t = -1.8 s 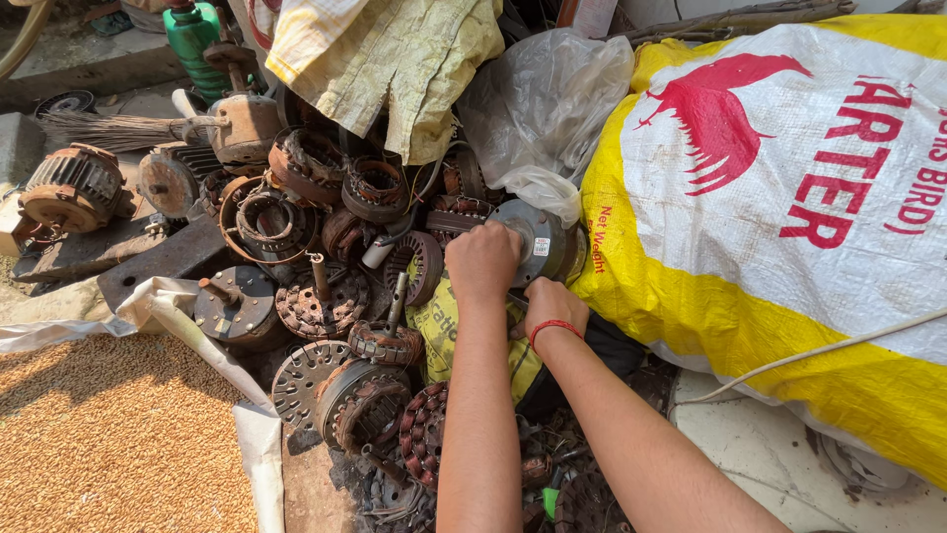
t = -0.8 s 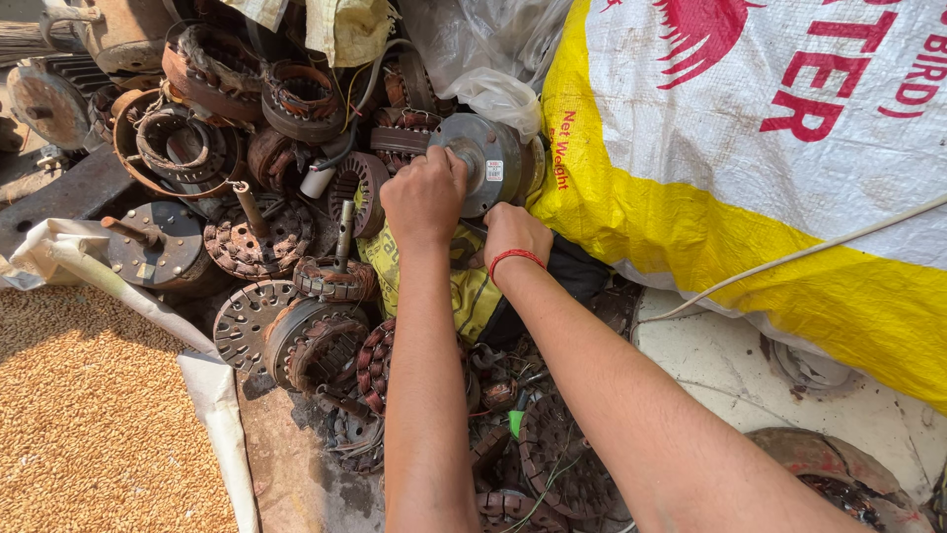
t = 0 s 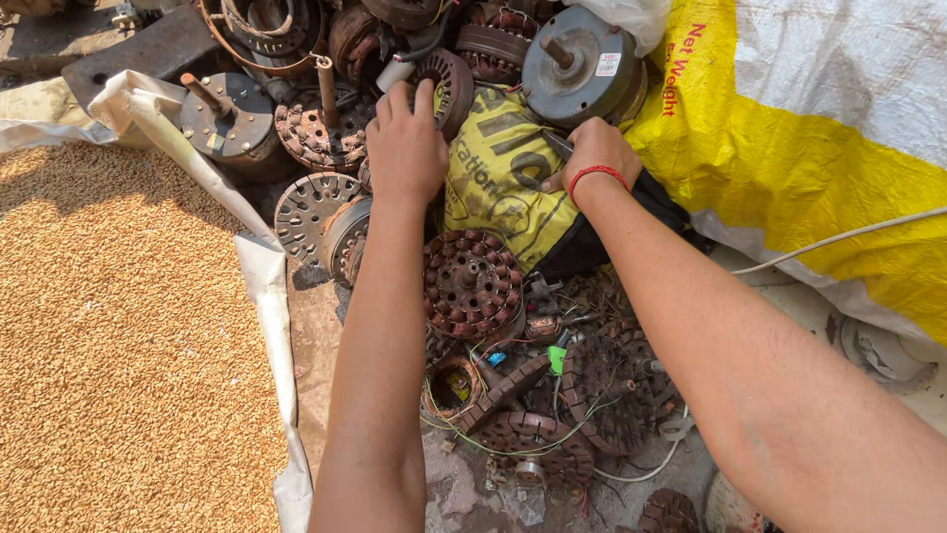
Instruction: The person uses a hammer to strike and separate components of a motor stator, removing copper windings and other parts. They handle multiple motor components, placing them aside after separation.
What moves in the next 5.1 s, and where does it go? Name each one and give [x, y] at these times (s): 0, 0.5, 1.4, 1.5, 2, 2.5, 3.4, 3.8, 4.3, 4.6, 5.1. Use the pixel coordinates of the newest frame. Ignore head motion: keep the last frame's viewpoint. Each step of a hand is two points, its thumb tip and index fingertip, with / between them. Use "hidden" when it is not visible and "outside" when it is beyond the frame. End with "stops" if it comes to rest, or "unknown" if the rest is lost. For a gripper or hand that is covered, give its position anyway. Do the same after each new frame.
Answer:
small copper armature: [543, 327] [543, 327] [543, 327] [543, 327] [543, 327] [543, 327] [550, 297] [554, 281] [549, 282] [540, 276] [541, 275]
rusty wound stator with steel shaft: [416, 181] [426, 184] [432, 195] [385, 184] [408, 192] stops
left hand: [432, 137]/[425, 87] [414, 172]/[406, 147] [436, 162]/[425, 142] [472, 161]/[458, 152] [546, 302]/[556, 292] [623, 312]/[620, 271] [583, 320]/[573, 305] [564, 233]/[568, 238] [558, 232]/[565, 239] [548, 224]/[560, 226] [559, 245]/[562, 240]
right hand: [549, 193]/[573, 159] [550, 195]/[578, 164] [549, 196]/[577, 161] [547, 196]/[575, 151] [550, 194]/[578, 151] [550, 196]/[578, 156] [553, 197]/[580, 161] [554, 194]/[578, 162] [555, 195]/[578, 157] [555, 195]/[576, 157] [551, 192]/[580, 142]

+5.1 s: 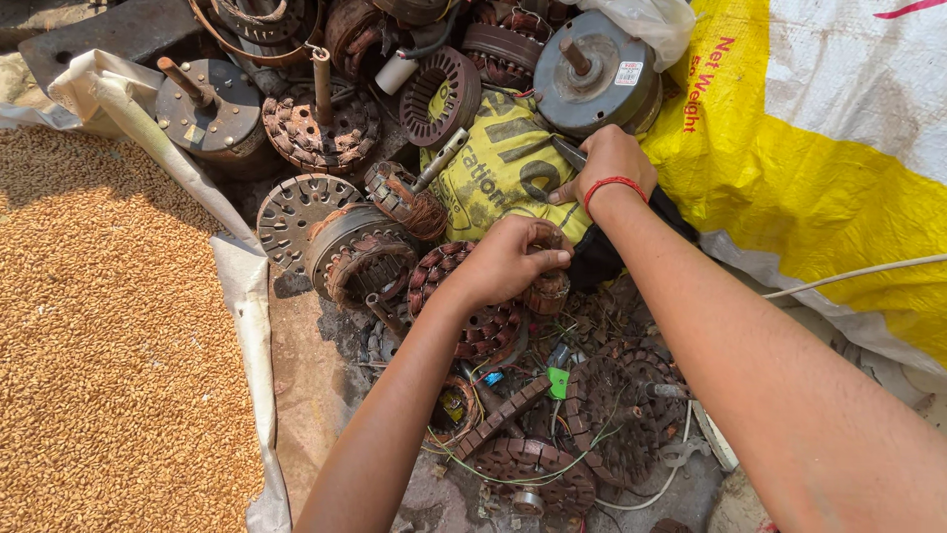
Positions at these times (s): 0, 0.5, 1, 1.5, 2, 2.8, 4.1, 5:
small ring stator with copper windings: [509, 351] [509, 351] [509, 351] [509, 351] [509, 351] [509, 351] hidden [543, 327]
dark metal cutting pliers: [568, 152] [571, 154] [569, 153] [570, 149] [572, 149] [572, 147] [580, 134] [573, 137]
small copper armature: [546, 290] [550, 318] stops
round fan stator with red coils: [465, 303] [465, 303] [465, 303] [465, 303] [476, 308] [454, 297] [441, 311] [441, 311]
left hand: [566, 259]/[569, 254] [577, 290]/[554, 283] [581, 258]/[570, 252] [567, 231]/[570, 226] [498, 320]/[468, 240] [458, 299]/[457, 240] [518, 345]/[524, 335] [543, 314]/[522, 320]
right hand: [556, 204]/[587, 153] [560, 202]/[588, 161] [560, 203]/[589, 172] [563, 199]/[591, 172] [558, 204]/[592, 168] [559, 200]/[595, 153] [562, 190]/[604, 136] [558, 189]/[598, 143]

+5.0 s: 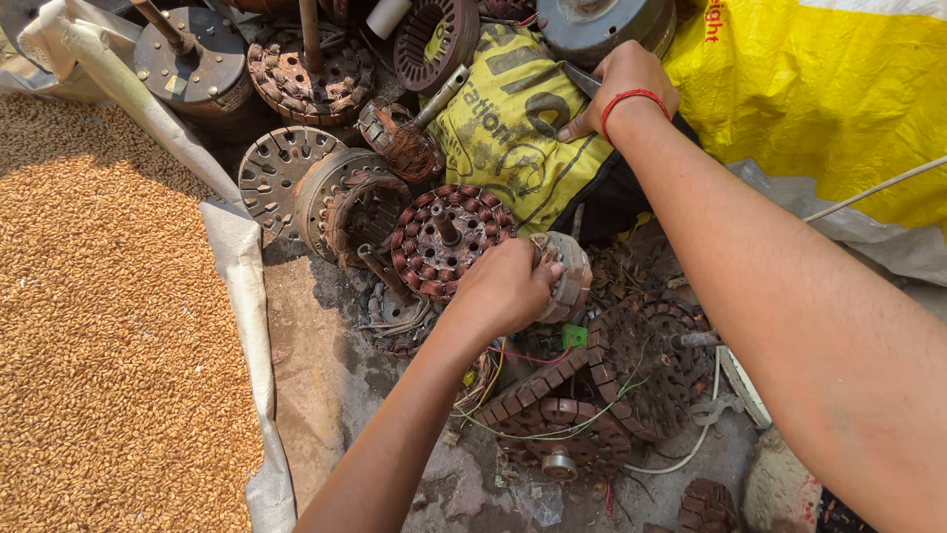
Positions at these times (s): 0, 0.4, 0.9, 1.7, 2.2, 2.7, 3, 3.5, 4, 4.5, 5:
small ring stator with copper windings: [556, 277] [560, 191] [549, 209] [573, 273] [546, 278] [542, 281] [552, 281] [519, 305] [534, 317] [623, 528] outside
dark metal cutting pliers: [580, 80] [579, 80] [580, 80] [583, 78] [583, 78] [589, 76] [596, 80] [580, 246] [687, 364] outside outside
thin yellow wire: [494, 370] [518, 317] [517, 316] [554, 388] [541, 411] [554, 423] [558, 412] [508, 384] hidden hidden hidden
thin red wire: [533, 358] [502, 292] [517, 282] hidden hidden hidden hidden hidden hidden hidden hidden
left hand: [555, 264]/[533, 274] [545, 152]/[552, 184] [535, 158]/[552, 190] [570, 325]/[578, 300] [539, 306]/[541, 289] [539, 330]/[539, 314] [547, 325]/[542, 308] [530, 308]/[527, 310] [498, 273]/[507, 297] [607, 484]/[598, 497] outside
right hand: [566, 137]/[607, 86] [573, 134]/[602, 78] [564, 140]/[601, 89] [569, 137]/[610, 88] [569, 136]/[613, 77] [573, 137]/[617, 73] [575, 136]/[615, 75] [584, 263]/[577, 235] [648, 342]/[623, 304] [665, 490]/[635, 436] outside

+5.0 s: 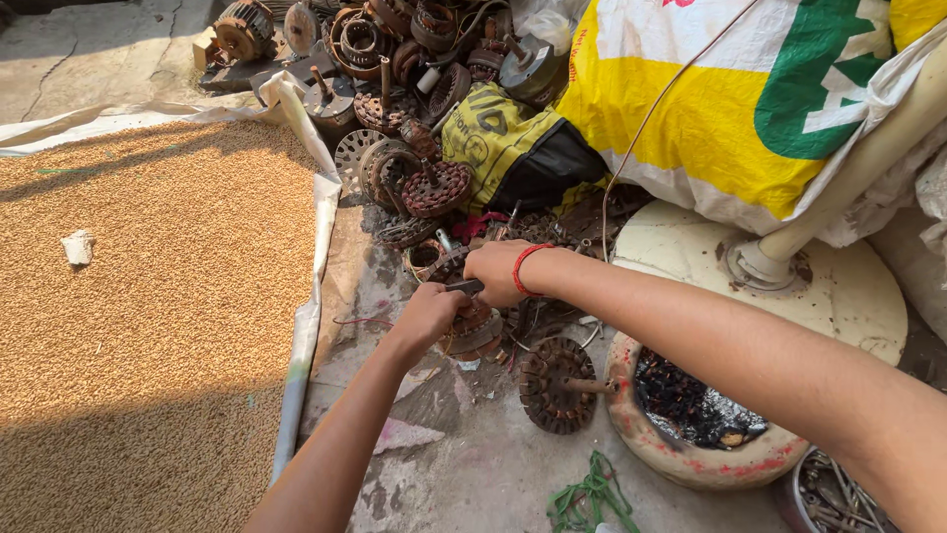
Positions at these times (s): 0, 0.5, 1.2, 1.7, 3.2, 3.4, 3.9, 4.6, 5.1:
small ring stator with copper windings: [471, 326] [443, 364] [448, 370] [448, 370] [428, 374] [432, 367] [429, 369] [430, 359] [431, 368]
dark metal cutting pliers: [465, 287] [431, 349] [467, 335] hidden hidden [492, 344] stops
thin yellow wire: hidden [475, 413] [499, 423] [499, 423] [506, 411] [478, 405] [432, 404] [424, 432] [449, 353]
left hand: [464, 300]/[464, 316] [437, 377]/[457, 370] [416, 354]/[416, 322] [416, 349]/[421, 334] [431, 391]/[415, 356] [445, 394]/[415, 343] [447, 376]/[420, 343] [432, 365]/[418, 333] [453, 390]/[411, 335]
right hand: [484, 304]/[483, 294] [461, 358]/[460, 349] [498, 344]/[490, 330] [536, 333]/[526, 324] [449, 366]/[457, 371] [436, 352]/[448, 372] [431, 342]/[439, 370] [425, 365]/[436, 384] [414, 286]/[433, 311]

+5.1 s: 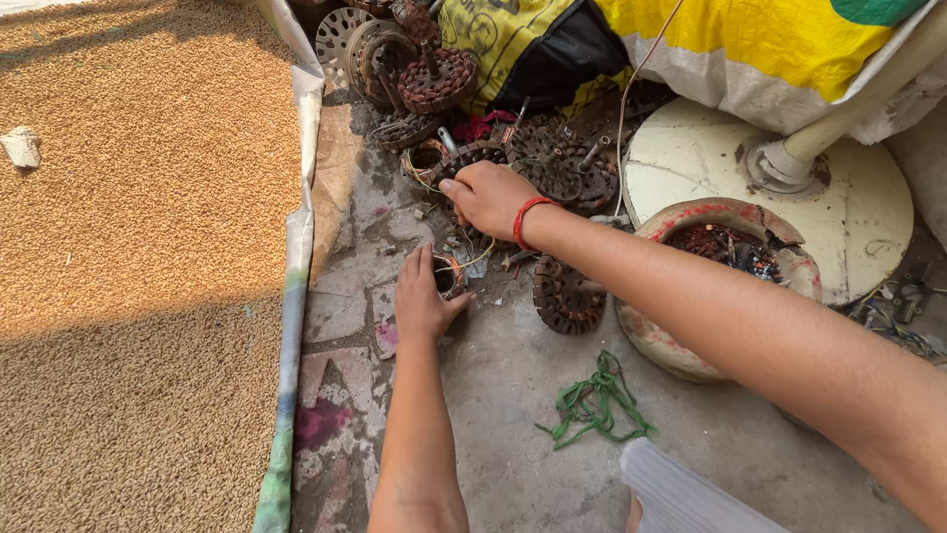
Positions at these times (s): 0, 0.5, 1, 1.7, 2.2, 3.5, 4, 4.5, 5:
small ring stator with copper windings: [445, 278] [450, 276] [450, 275] [446, 273] hidden [419, 267] [429, 268] [454, 272] [454, 276]
thin yellow wire: [482, 253] [502, 232] [526, 206] stops
thin red wire: [422, 307] [422, 307] [422, 307] [422, 307] [422, 307] [422, 307] [422, 307] [443, 304] [456, 302]
left hand: [469, 300]/[424, 244] [470, 297]/[425, 249] [472, 297]/[427, 248] [459, 288]/[434, 245] [465, 293]/[434, 247] [448, 258]/[392, 264] [454, 261]/[410, 252] [473, 297]/[447, 241] [471, 299]/[449, 246]
right hand: [440, 182]/[459, 212] [498, 222]/[500, 212] [466, 282]/[483, 273] [455, 287]/[463, 291] [428, 279]/[447, 276] [465, 297]/[467, 262] [470, 275]/[478, 284] [462, 259]/[480, 266] [454, 250]/[466, 274]

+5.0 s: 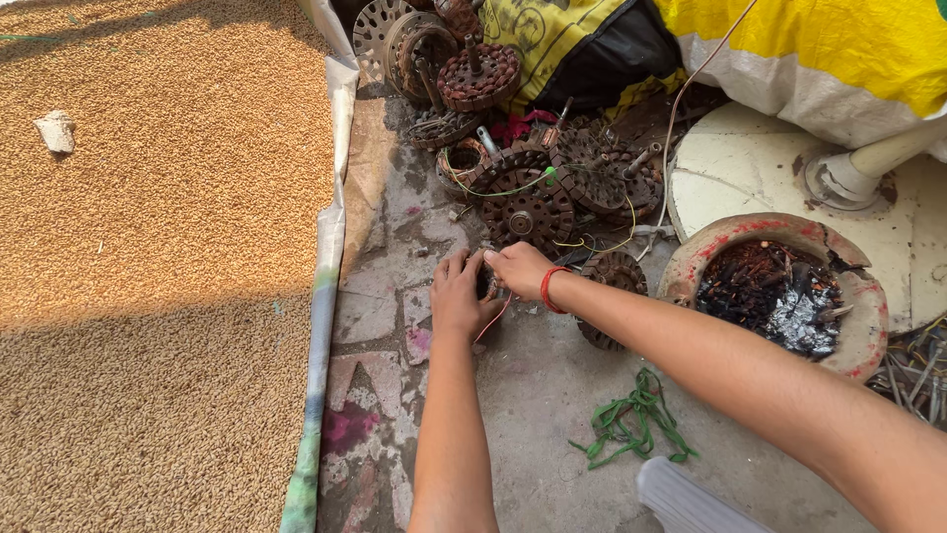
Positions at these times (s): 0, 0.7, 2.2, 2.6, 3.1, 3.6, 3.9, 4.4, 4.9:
dark metal cutting pliers: [570, 260] [570, 260] [570, 260] [597, 230] [594, 228] [599, 219] [582, 205] [533, 242] [525, 241]
thin red wire: [494, 317] [542, 269] [543, 277] stops
right hand: [486, 255]/[497, 280] [526, 195]/[543, 225] [628, 247]/[607, 233] [621, 247]/[599, 244] [616, 243]/[610, 245] [616, 243]/[622, 219] [598, 214]/[602, 190] [564, 255]/[551, 241] [561, 255]/[546, 244]

